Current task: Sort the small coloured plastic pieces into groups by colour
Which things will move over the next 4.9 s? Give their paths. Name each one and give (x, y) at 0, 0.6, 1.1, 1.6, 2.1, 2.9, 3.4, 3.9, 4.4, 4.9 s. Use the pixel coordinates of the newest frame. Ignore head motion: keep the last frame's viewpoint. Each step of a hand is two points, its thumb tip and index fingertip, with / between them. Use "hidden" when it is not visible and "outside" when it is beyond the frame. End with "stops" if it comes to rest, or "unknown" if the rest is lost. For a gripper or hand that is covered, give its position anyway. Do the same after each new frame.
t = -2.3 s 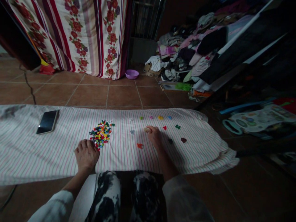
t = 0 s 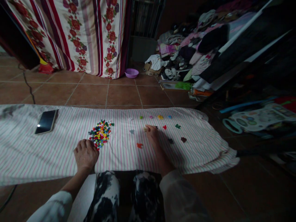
beige plastic piece: hidden hidden hidden hidden hidden hidden hidden (107, 133) (106, 135) (115, 133)
right hand: (148, 129)/(145, 127) (145, 130)/(144, 128) (145, 131)/(145, 126) (145, 129)/(146, 126) (129, 130)/(125, 128) (108, 133)/(107, 132) (109, 136)/(107, 133) (107, 135)/(107, 135) (107, 135)/(108, 136) (114, 136)/(114, 134)

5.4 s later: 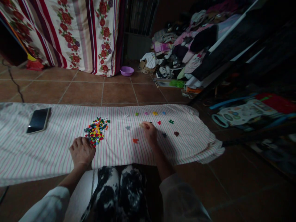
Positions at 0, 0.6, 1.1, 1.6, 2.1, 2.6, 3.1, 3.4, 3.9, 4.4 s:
orange plastic piece: (107, 129) (107, 129) (107, 129) (107, 129) (107, 129) (106, 129) (107, 128) (107, 129) (120, 133) (135, 139)
right hand: (144, 125)/(142, 124) (146, 128)/(142, 126) (146, 127)/(142, 125) (146, 128)/(143, 124) (122, 131)/(119, 129) (107, 130)/(105, 129) (107, 130)/(107, 129) (107, 130)/(107, 130) (122, 134)/(119, 133) (137, 137)/(133, 135)

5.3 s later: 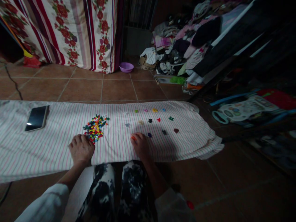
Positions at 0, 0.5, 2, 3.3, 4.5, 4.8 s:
orange plastic piece: hidden hidden (107, 124) (139, 134) (135, 137) (135, 137)
right hand: (132, 138)/(131, 136) (131, 139)/(130, 136) (108, 125)/(107, 125) (139, 134)/(137, 133) (137, 137)/(136, 136) (137, 137)/(135, 136)

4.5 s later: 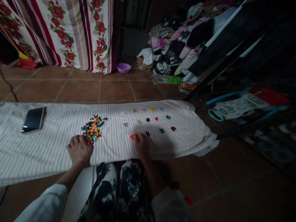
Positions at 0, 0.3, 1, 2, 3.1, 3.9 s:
right hand: (136, 136)/(134, 135) (135, 136)/(133, 135) (136, 137)/(134, 136) (113, 132)/(110, 129) (106, 121)/(104, 120) (106, 123)/(104, 123)

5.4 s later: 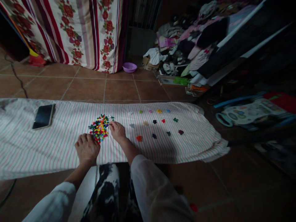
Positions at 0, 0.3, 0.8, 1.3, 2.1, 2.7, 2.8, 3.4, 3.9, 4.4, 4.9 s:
green plastic piece: (110, 124) (111, 124) (138, 117) (177, 123) (176, 123) hidden hidden hidden hidden hidden hidden
right hand: (110, 126)/(108, 125) (112, 125)/(110, 124) (139, 117)/(137, 115) (179, 124)/(177, 122) (177, 124)/(177, 123) (175, 121)/(173, 120) (169, 117)/(166, 116) (121, 125)/(116, 125) (107, 129)/(101, 127) (105, 132)/(101, 132) (106, 132)/(104, 131)

